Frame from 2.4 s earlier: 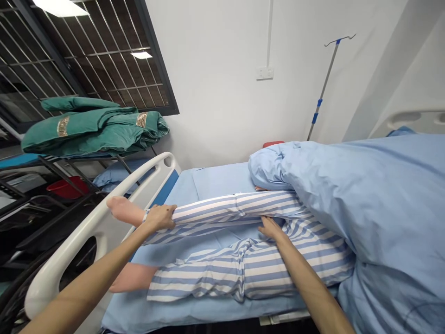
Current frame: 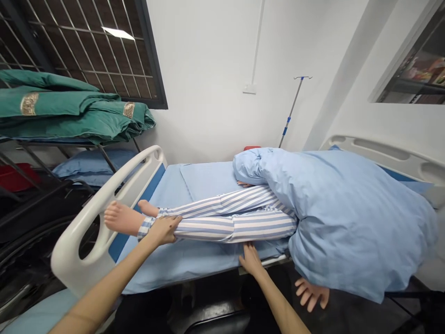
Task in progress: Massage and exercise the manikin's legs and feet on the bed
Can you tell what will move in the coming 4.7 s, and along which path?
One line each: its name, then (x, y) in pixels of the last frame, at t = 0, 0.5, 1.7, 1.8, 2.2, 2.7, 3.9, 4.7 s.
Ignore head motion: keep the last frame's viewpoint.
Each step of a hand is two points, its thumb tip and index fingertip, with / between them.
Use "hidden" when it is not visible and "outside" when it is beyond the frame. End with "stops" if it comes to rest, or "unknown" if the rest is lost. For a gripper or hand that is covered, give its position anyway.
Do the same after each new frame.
manikin leg in striped pajamas: (232, 228) (240, 220) (237, 231) (237, 230) (245, 218) (241, 219) (248, 218) (231, 235)
left hand: (173, 237)/(181, 223) (184, 238)/(188, 221) (167, 242)/(179, 227) (167, 244)/(179, 229) (196, 240)/(198, 222) (188, 234)/(192, 218) (203, 238)/(205, 221) (164, 250)/(173, 239)
right hand: (242, 256)/(240, 243) (247, 239)/(245, 229) (240, 252)/(237, 245) (241, 251)/(237, 244) (252, 231)/(249, 226) (250, 233)/(247, 229) (256, 229)/(254, 227) (228, 255)/(227, 251)

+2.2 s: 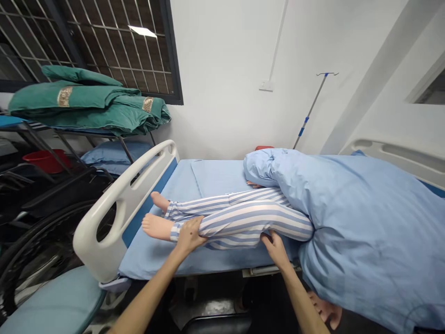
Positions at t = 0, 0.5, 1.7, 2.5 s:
manikin leg in striped pajamas: (254, 220) (250, 220) (258, 220) (240, 235)
left hand: (203, 236)/(206, 218) (196, 229)/(200, 213) (210, 235)/(213, 218) (172, 241)/(181, 231)
right hand: (261, 234)/(258, 228) (259, 236)/(256, 231) (266, 232)/(263, 230) (234, 255)/(233, 250)

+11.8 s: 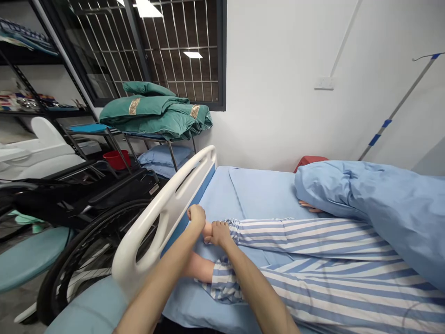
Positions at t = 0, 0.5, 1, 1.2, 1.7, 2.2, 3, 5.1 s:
manikin leg in striped pajamas: (305, 294) (305, 294) (305, 294) (305, 294) (310, 299) (312, 304) (309, 309) (308, 296)
left hand: (199, 216)/(198, 219) (201, 211)/(203, 208) (200, 212)/(200, 212) (202, 213)/(201, 216) (184, 237)/(181, 232) (189, 238)/(184, 244) (181, 241)/(179, 244) unknown
right hand: (205, 240)/(212, 228) (206, 238)/(213, 228) (206, 239)/(212, 228) (206, 238)/(213, 227) (207, 237)/(212, 225) (195, 275)/(199, 251) (196, 275)/(200, 252) (245, 265)/(241, 257)

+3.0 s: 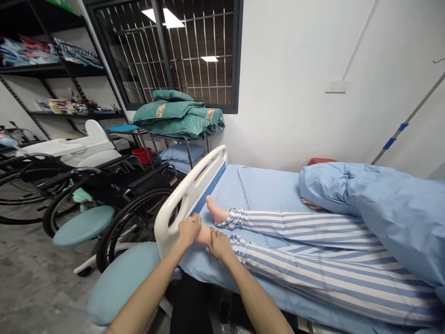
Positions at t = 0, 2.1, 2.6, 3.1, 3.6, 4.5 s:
right hand: (208, 243)/(211, 228) (246, 239)/(244, 234) (250, 241)/(249, 242) (237, 203)/(238, 211) (240, 201)/(239, 208) (244, 200)/(243, 207)

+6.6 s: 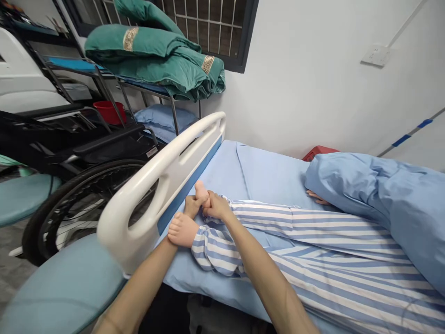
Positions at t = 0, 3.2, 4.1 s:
right hand: (204, 211)/(206, 196) (194, 237)/(196, 229) (235, 193)/(241, 203)

